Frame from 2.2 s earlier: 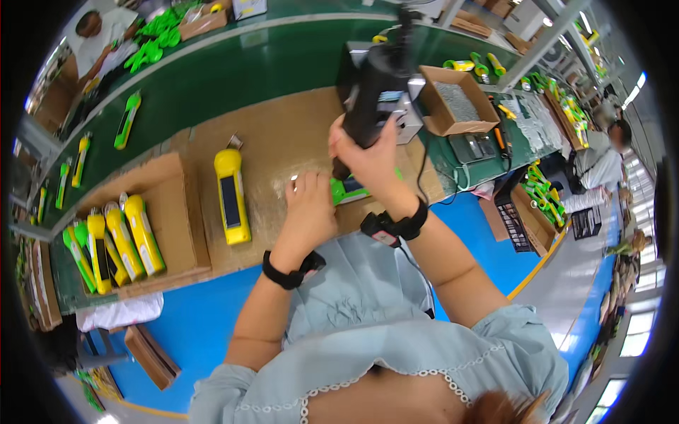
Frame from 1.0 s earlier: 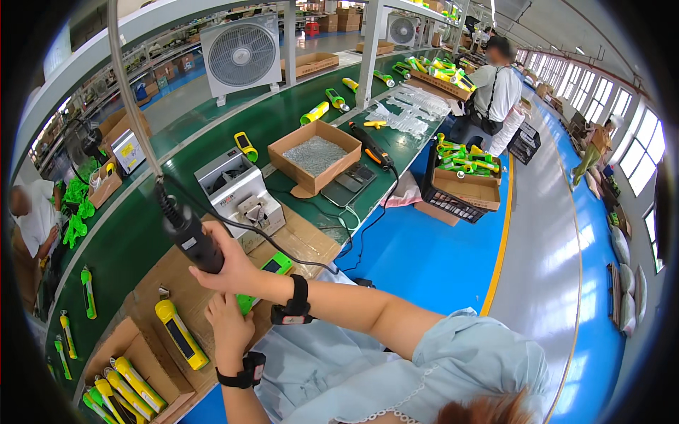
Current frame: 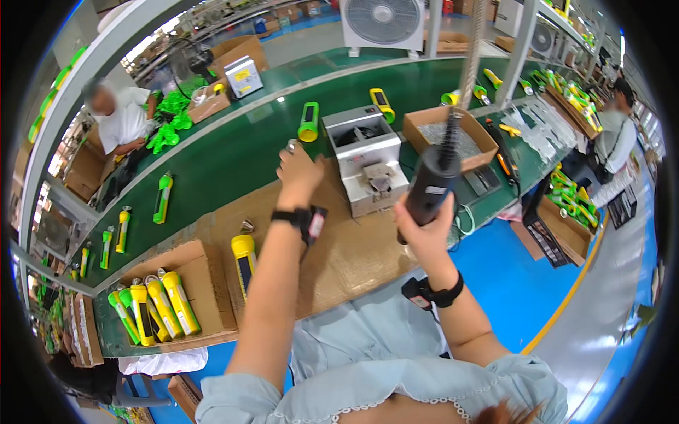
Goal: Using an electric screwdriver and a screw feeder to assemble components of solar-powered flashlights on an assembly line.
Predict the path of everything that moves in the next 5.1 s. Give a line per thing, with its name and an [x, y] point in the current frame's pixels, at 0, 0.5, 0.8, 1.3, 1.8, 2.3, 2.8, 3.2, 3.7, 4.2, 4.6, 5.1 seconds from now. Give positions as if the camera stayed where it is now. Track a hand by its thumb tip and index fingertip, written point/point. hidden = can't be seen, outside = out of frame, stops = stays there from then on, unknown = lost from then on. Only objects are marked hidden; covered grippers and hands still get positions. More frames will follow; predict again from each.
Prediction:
black electric screwdriver: [430, 189] [432, 101] [415, 106] [453, 173] [404, 107] [446, 185] [427, 192] [400, 194] [412, 106] [431, 167] [420, 174] [410, 172]
yellow solar flashlight: [244, 265] [269, 283] [323, 277] [344, 256] [344, 259] [343, 259] [348, 258] [341, 259] stops
left hand: [322, 155]/[297, 148] [297, 307]/[280, 280] [345, 290]/[339, 264] [376, 257]/[362, 239] [376, 260]/[363, 240] [377, 259]/[363, 244] [378, 260]/[364, 245] [375, 260]/[360, 244] [379, 260]/[373, 239] stops
right hand: [391, 208]/[425, 174] [393, 118]/[417, 100] [384, 122]/[404, 109] [406, 186]/[420, 151] [375, 125]/[394, 111] [405, 199]/[420, 167] [387, 216]/[405, 186] [368, 224]/[385, 192] [381, 122]/[400, 109] [396, 181]/[412, 149] [387, 185]/[400, 155] [379, 189]/[392, 162]

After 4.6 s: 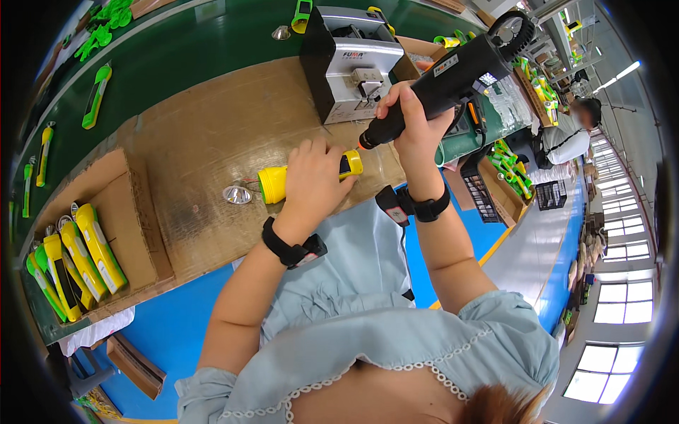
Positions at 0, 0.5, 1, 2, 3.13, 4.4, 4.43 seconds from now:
black electric screwdriver: [440, 87] [426, 82] [415, 87] [457, 112] [383, 104] [398, 73] [396, 73]
left hand: [350, 176]/[344, 152] [350, 177]/[344, 153] [349, 176]/[341, 153] [306, 189]/[295, 163] [291, 190]/[290, 162] [283, 200]/[286, 166] [284, 199]/[287, 166]
right hand: [400, 88]/[416, 62] [386, 91]/[402, 66] [372, 101]/[384, 71] [410, 113]/[427, 71] [321, 136]/[352, 86] [340, 94]/[359, 53] [339, 94]/[357, 53]

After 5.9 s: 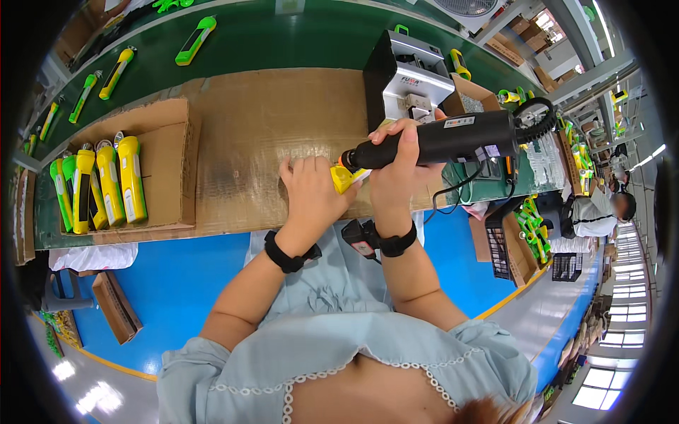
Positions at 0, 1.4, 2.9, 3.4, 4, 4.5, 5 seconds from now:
black electric screwdriver: [446, 140] [394, 82] [411, 121] [452, 122] [517, 118] [467, 55] [485, 88]
yellow solar flashlight: [339, 177] [353, 177] [367, 41] stops
green solar flashlight: hidden hidden [171, 50] [181, 43] [297, 106] [292, 156] [327, 178]
yellow solar flashlight: hidden [110, 65] [125, 72] [154, 48] [258, 110] [238, 176] [238, 176]
left hand: [354, 185]/[331, 167] [348, 192]/[338, 164] [162, 61]/[147, 55] [177, 52]/[164, 53] [292, 132]/[270, 119] [292, 194]/[291, 156] [345, 218]/[352, 183]
right hand: [406, 127]/[436, 109] [345, 113]/[369, 84] [428, 102]/[437, 87] [427, 121]/[427, 105] [476, 101]/[498, 101] [443, 55]/[457, 52] [454, 81]/[472, 69]

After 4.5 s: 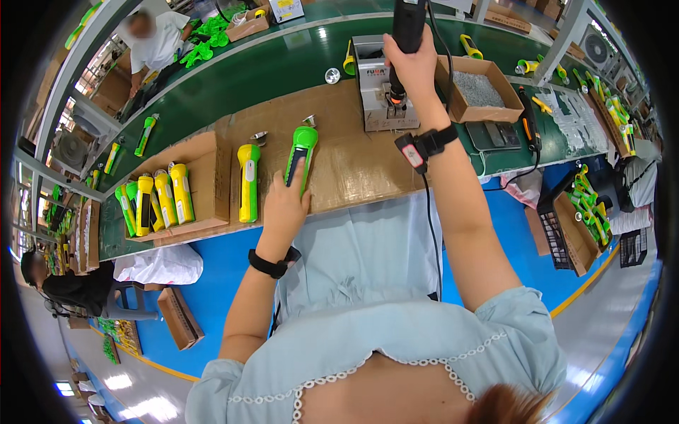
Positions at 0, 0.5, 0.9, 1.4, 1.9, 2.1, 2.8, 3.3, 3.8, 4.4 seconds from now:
black electric screwdriver: [407, 30] [431, 51] [426, 51] [426, 45] [427, 43] [418, 45] [435, 89] [426, 101] [419, 113] [441, 96]
green solar flashlight: [299, 161] [329, 174] [334, 174] [334, 176] [334, 176] [335, 176] [335, 171] [336, 171] [337, 173] [337, 176]
left hand: [306, 193]/[297, 161] [353, 208]/[350, 174] [372, 185]/[362, 160] [370, 185]/[362, 161] [372, 185]/[364, 160] [372, 185]/[364, 161] [373, 175]/[364, 152] stops
right hand: [384, 39]/[399, 31] [398, 56]/[412, 39] [388, 60]/[404, 48] [389, 49]/[403, 39] [410, 31]/[410, 31] [398, 38]/[400, 43] [392, 100]/[410, 66] [382, 115]/[403, 83] [381, 122]/[405, 93] [421, 96]/[432, 64]

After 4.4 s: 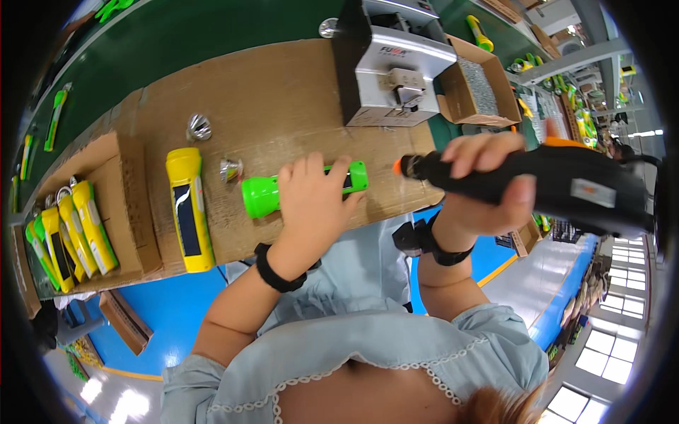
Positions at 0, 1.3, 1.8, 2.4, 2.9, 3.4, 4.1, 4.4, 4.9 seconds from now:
black electric screwdriver: [541, 184] [513, 129] [496, 118] [453, 94] [548, 112] [517, 75] [480, 195] [489, 191] [466, 172]
green solar flashlight: [306, 188] [306, 192] [306, 194] [306, 185] [314, 191] [311, 191] [336, 176] [335, 173] [331, 181]
left hand: [357, 191]/[347, 161] [357, 193]/[348, 163] [357, 193]/[352, 163] [357, 193]/[348, 161] [359, 200]/[353, 163] [301, 212]/[293, 178] [331, 195]/[325, 162] [333, 194]/[324, 162] [337, 195]/[317, 176]
right hand: [524, 179]/[526, 108] [448, 122]/[473, 74] [430, 115]/[455, 72] [388, 113]/[409, 74] [515, 87]/[532, 50] [478, 61]/[499, 27] [407, 202]/[445, 108] [450, 207]/[470, 96] [429, 209]/[433, 83]

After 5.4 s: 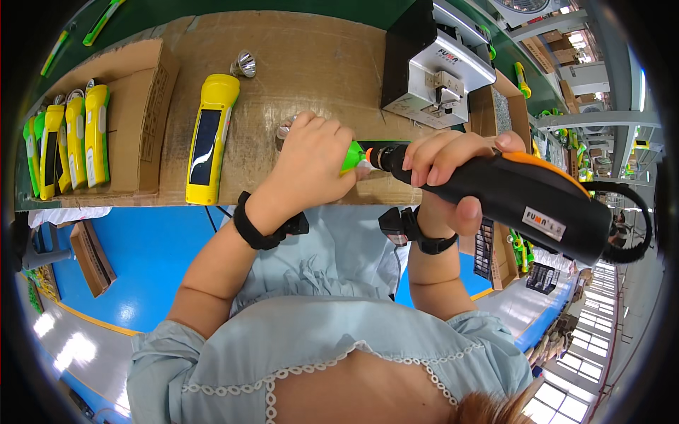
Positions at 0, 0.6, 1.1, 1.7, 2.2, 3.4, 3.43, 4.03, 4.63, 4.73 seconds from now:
black electric screwdriver: [504, 193] [518, 209] [495, 195] [560, 211] [551, 81] [486, 121] [480, 120] [571, 177] [516, 137] [533, 136]
green solar flashlight: [355, 156] [365, 167] [363, 175] [374, 180] [399, 182] [365, 176] [364, 171] [393, 187] [496, 17] [496, 17]
left hand: [356, 166]/[350, 143] [359, 179]/[360, 152] [350, 190]/[358, 156] [344, 191]/[354, 156] [331, 194]/[346, 159] [336, 191]/[347, 155] [336, 190]/[346, 153] [318, 184]/[312, 160] [332, 94]/[310, 61] [288, 131]/[268, 94]
right hand: [473, 218]/[503, 127] [500, 242]/[526, 146] [443, 209]/[472, 131] [546, 213]/[560, 133] [516, 65]/[539, 55] [405, 132]/[438, 94] [397, 130]/[432, 91] [528, 178]/[551, 115] [480, 141]/[511, 115] [499, 134]/[526, 114]

